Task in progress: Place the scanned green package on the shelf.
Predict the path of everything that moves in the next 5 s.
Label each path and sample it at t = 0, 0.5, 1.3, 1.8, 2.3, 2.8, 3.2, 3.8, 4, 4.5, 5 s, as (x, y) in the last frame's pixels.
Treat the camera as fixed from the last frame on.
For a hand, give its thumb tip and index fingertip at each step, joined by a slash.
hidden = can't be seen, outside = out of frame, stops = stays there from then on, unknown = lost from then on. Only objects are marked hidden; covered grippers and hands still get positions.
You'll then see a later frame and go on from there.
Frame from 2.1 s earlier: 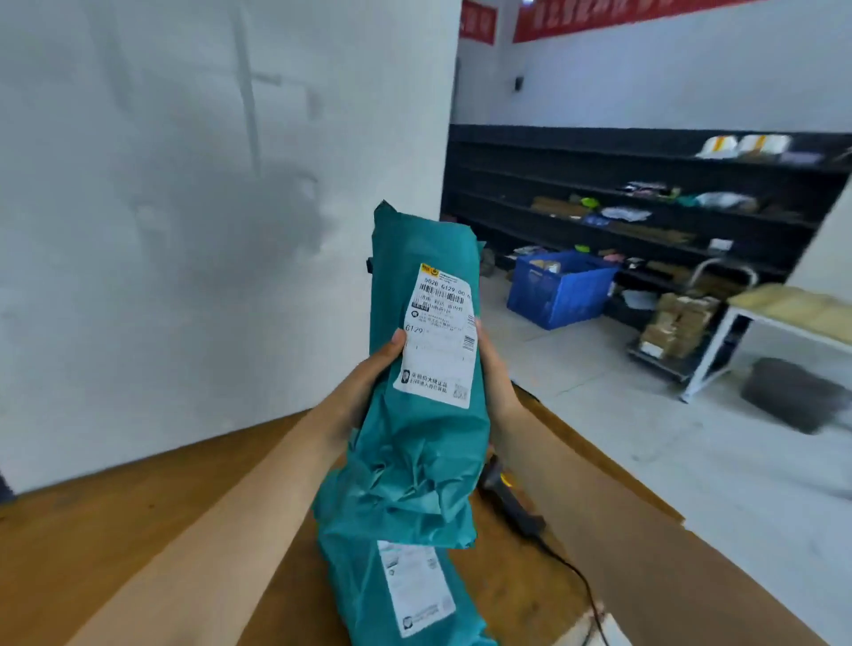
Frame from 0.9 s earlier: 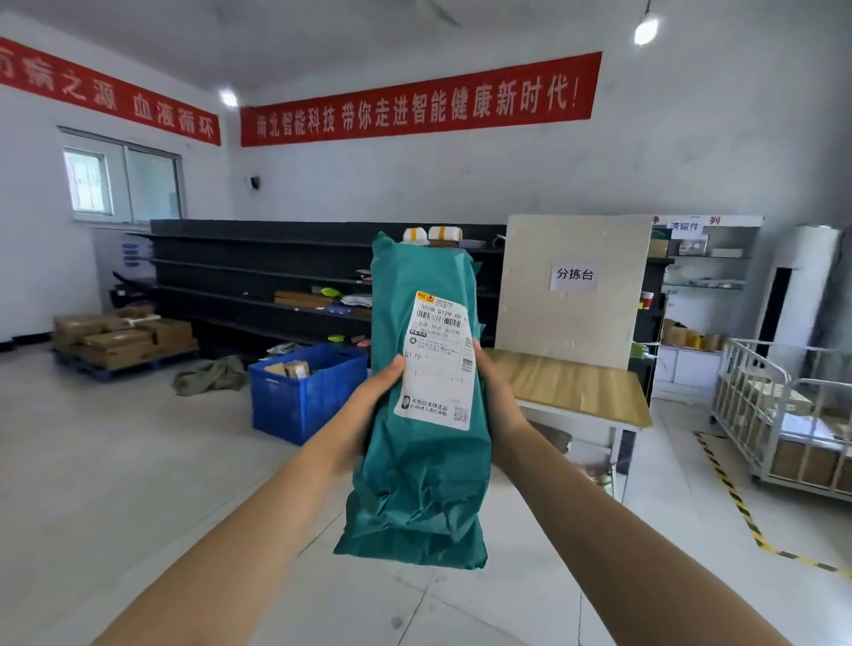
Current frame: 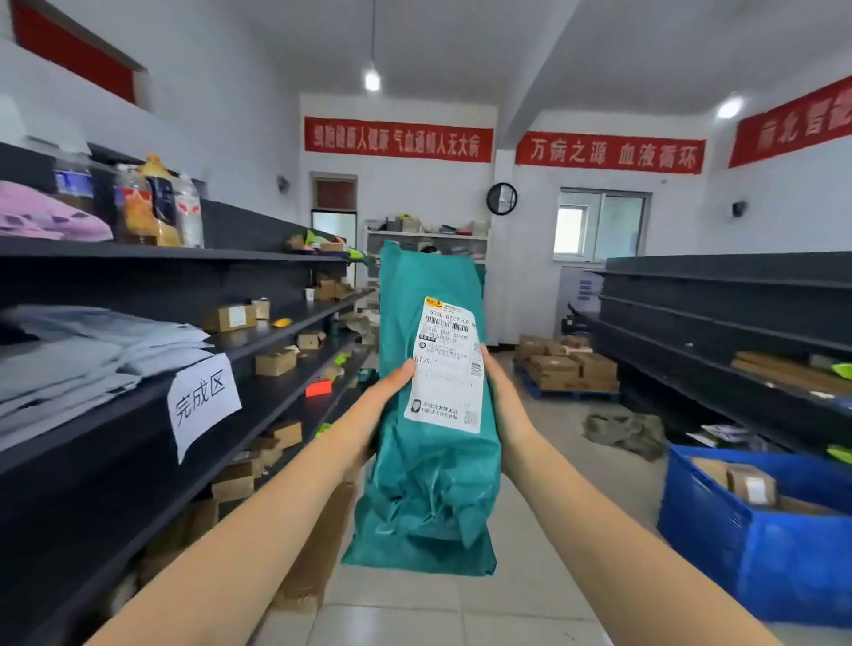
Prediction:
crumpled green package: (434, 397) (335, 338) (254, 302) (233, 281) (261, 279) (308, 275) (308, 275) (260, 304) (245, 303) (230, 295) (213, 297)
flat green package: (419, 549) (342, 411) (251, 359) (210, 342) (208, 340) (195, 327) (195, 327) (203, 332) (203, 335) (209, 332) (226, 328)
left hand: (425, 359)/(439, 363) (336, 310)/(341, 319) (242, 288)/(245, 300) (188, 281)/(191, 290) (188, 295)/(187, 296) (184, 310)/(183, 317) (197, 318)/(201, 317) (202, 313)/(172, 322) (195, 322)/(176, 326) (181, 325)/(157, 314) (169, 287)/(162, 295)
right hand: (472, 348)/(437, 355) (357, 305)/(339, 310) (251, 292)/(246, 297) (195, 285)/(197, 290) (202, 289)/(199, 295) (190, 317)/(175, 312) (219, 317)/(213, 314) (236, 322)/(237, 330) (216, 321)/(215, 327) (209, 302)/(201, 317) (180, 289)/(174, 303)

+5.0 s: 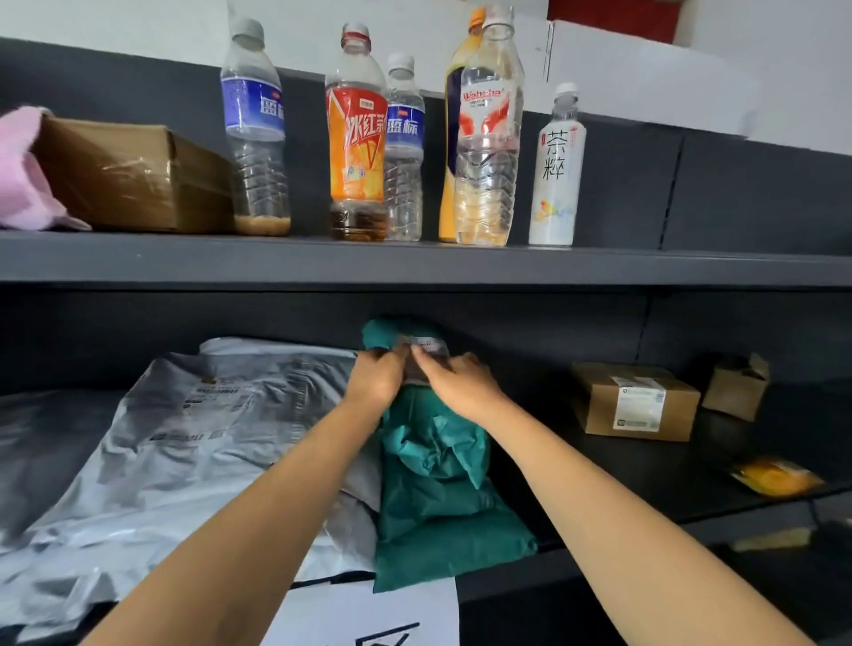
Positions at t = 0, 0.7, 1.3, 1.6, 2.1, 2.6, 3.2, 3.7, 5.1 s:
crumpled green package: (429, 406) (412, 403) (415, 388) stops
left hand: (403, 339)/(402, 351) (399, 349)/(379, 349) (287, 353)/(294, 351) outside unknown
right hand: (416, 349)/(426, 372) (435, 353)/(417, 403) (342, 374)/(334, 366) outside unknown

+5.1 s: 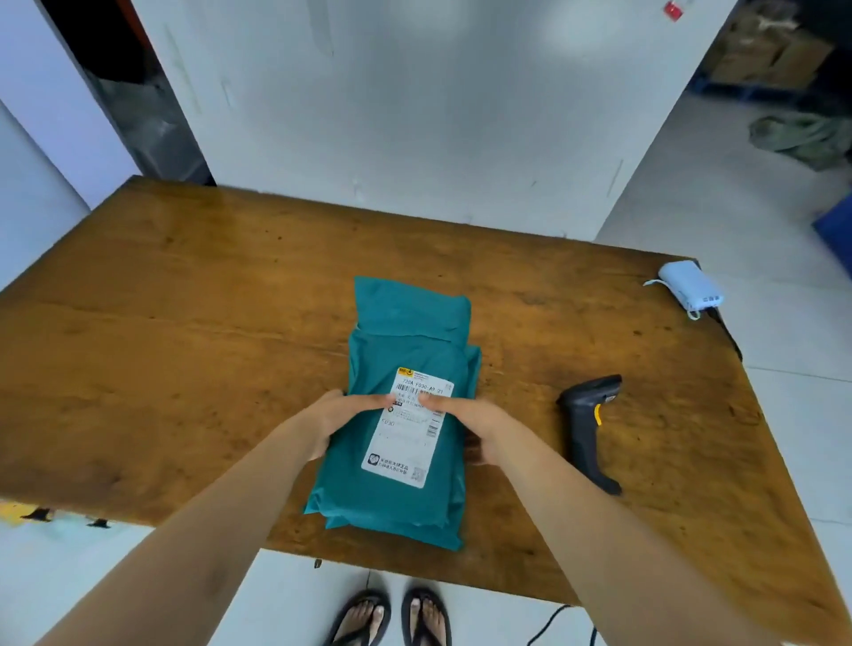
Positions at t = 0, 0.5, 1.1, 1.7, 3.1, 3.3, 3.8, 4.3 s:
stack of green packages: (399, 416) (509, 263) outside outside outside outside outside outside
left hand: (404, 402)/(373, 407) (514, 269)/(500, 253) unknown
right hand: (413, 399)/(439, 407) (528, 266)/(534, 277) unknown

